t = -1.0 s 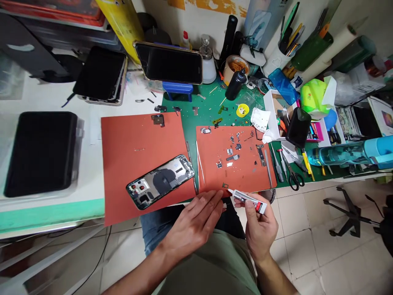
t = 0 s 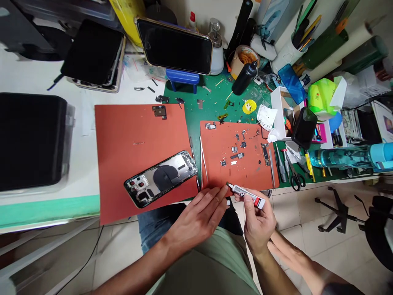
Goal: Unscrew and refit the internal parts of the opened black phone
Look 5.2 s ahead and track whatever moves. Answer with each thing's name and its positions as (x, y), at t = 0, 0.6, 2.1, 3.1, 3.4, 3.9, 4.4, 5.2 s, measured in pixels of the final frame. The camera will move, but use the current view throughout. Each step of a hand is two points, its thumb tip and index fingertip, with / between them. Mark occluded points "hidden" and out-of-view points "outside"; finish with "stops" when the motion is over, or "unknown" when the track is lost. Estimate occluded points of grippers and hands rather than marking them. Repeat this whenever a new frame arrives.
white glue tube with red and black label: (249, 196) (249, 196) (249, 196) (248, 197) (248, 197) (258, 199) (205, 218) (202, 235)
small white glue cap: hidden (227, 203) (227, 203) (227, 203) (227, 203) (225, 207) (214, 231) (233, 238)
left hand: (222, 208)/(226, 199) (220, 209)/(225, 200) (219, 209)/(226, 200) (220, 209)/(225, 201) (219, 208)/(225, 201) (221, 212)/(226, 205) (212, 236)/(219, 235) (184, 247)/(215, 241)
right hand: (246, 196)/(247, 191) (246, 197)/(246, 192) (245, 199)/(246, 192) (244, 200)/(246, 194) (244, 201)/(246, 195) (261, 201)/(259, 196) (223, 229)/(221, 215) (233, 242)/(230, 235)

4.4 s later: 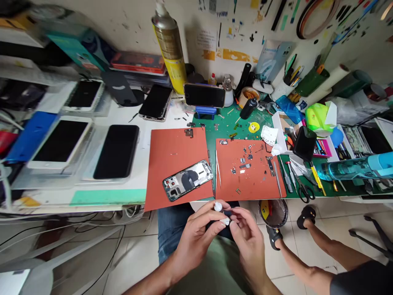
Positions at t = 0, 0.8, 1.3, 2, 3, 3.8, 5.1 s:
white glue tube with red and black label: (218, 208) (216, 223) (218, 225) (218, 225) (219, 224) (219, 222) hidden
small white glue cap: (225, 221) (240, 222) (237, 223) (237, 222) (237, 221) (227, 222) hidden
left hand: (224, 221)/(229, 225) (201, 232)/(226, 229) (209, 235)/(232, 230) (208, 233)/(232, 231) (209, 231)/(232, 227) (213, 235)/(226, 227) (130, 118)/(127, 108)
right hand: (232, 221)/(231, 211) (239, 224)/(237, 221) (238, 223)/(236, 223) (239, 222)/(236, 223) (238, 220)/(236, 220) (226, 221)/(223, 225) unknown

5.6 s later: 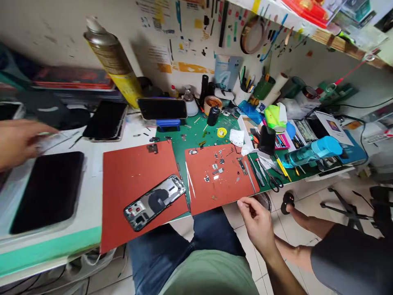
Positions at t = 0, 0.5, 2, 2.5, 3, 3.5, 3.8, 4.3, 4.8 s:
metal tweezers: (249, 175) (249, 175) (259, 198) (253, 199) (251, 203) (252, 203) (251, 202) (250, 205) (235, 222)
right hand: (240, 202)/(237, 206) (257, 179)/(255, 181) (252, 196)/(254, 194) (243, 197)/(245, 193) (241, 200)/(243, 195) (240, 200)/(244, 194) (240, 199)/(243, 194) (241, 202)/(242, 197) (227, 218)/(224, 210)

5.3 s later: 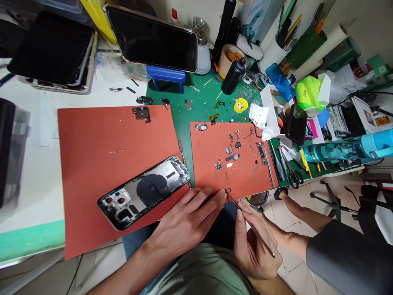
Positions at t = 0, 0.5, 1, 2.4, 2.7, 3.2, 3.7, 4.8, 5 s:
metal tweezers: (252, 225) (252, 225) (252, 226) (241, 192) (248, 186) (248, 187) stops
tiny dark phone bracket: (228, 190) (228, 190) (228, 190) (226, 192) (226, 191) (218, 194) stops
left hand: (213, 210)/(225, 198) (213, 210)/(225, 199) (212, 208)/(225, 195) (211, 208)/(225, 197) (210, 200)/(217, 192) (221, 198)/(218, 210) (220, 197)/(217, 211) (220, 196)/(219, 209) (221, 196)/(220, 208)
right hand: (241, 215)/(241, 212) (239, 214)/(241, 209) (239, 214)/(241, 210) (233, 189)/(230, 195) (228, 188)/(230, 194) (221, 191)/(220, 195) stops

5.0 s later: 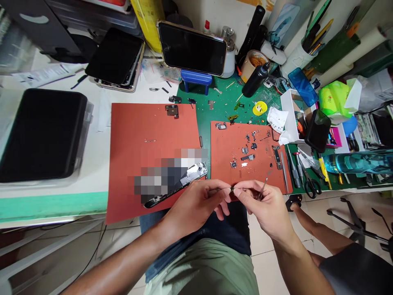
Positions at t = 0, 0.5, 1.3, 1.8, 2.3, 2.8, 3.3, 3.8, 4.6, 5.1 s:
metal tweezers: (262, 189) (267, 195) (282, 201) (288, 199) (265, 191) (265, 190) (265, 190) (265, 190) (264, 184) (265, 185)
left hand: (236, 190)/(233, 203) (238, 189)/(237, 181) (238, 188)/(233, 182) (236, 189)/(232, 182) (232, 188)/(234, 185) (231, 188)/(236, 189) stops
right hand: (234, 189)/(233, 192) (236, 185)/(237, 186) (283, 189)/(263, 191) (259, 198)/(260, 194) (244, 192)/(247, 188) (244, 191)/(245, 187) (244, 191)/(245, 188) (244, 191)/(244, 188) stops

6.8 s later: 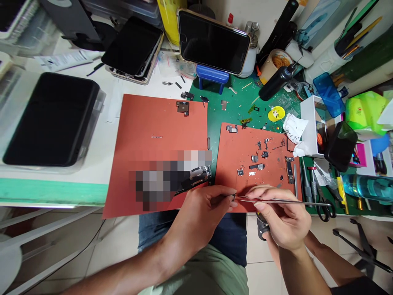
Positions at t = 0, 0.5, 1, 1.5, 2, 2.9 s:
metal tweezers: (284, 202) (254, 197) (260, 206) (260, 209) (269, 231) (273, 237)
tiny dark phone bracket: (233, 197) (236, 201) (236, 209) (237, 211) stops
left hand: (236, 197)/(241, 196) (245, 208)/(243, 198) (245, 214)/(241, 208) (244, 216)/(242, 211) (249, 220)/(243, 213) (249, 221)/(243, 211)
right hand: (258, 203)/(262, 200) (240, 201)/(236, 199) (239, 207)/(236, 205) (241, 210)/(237, 206) (242, 219)/(232, 224) (239, 221)/(230, 220)

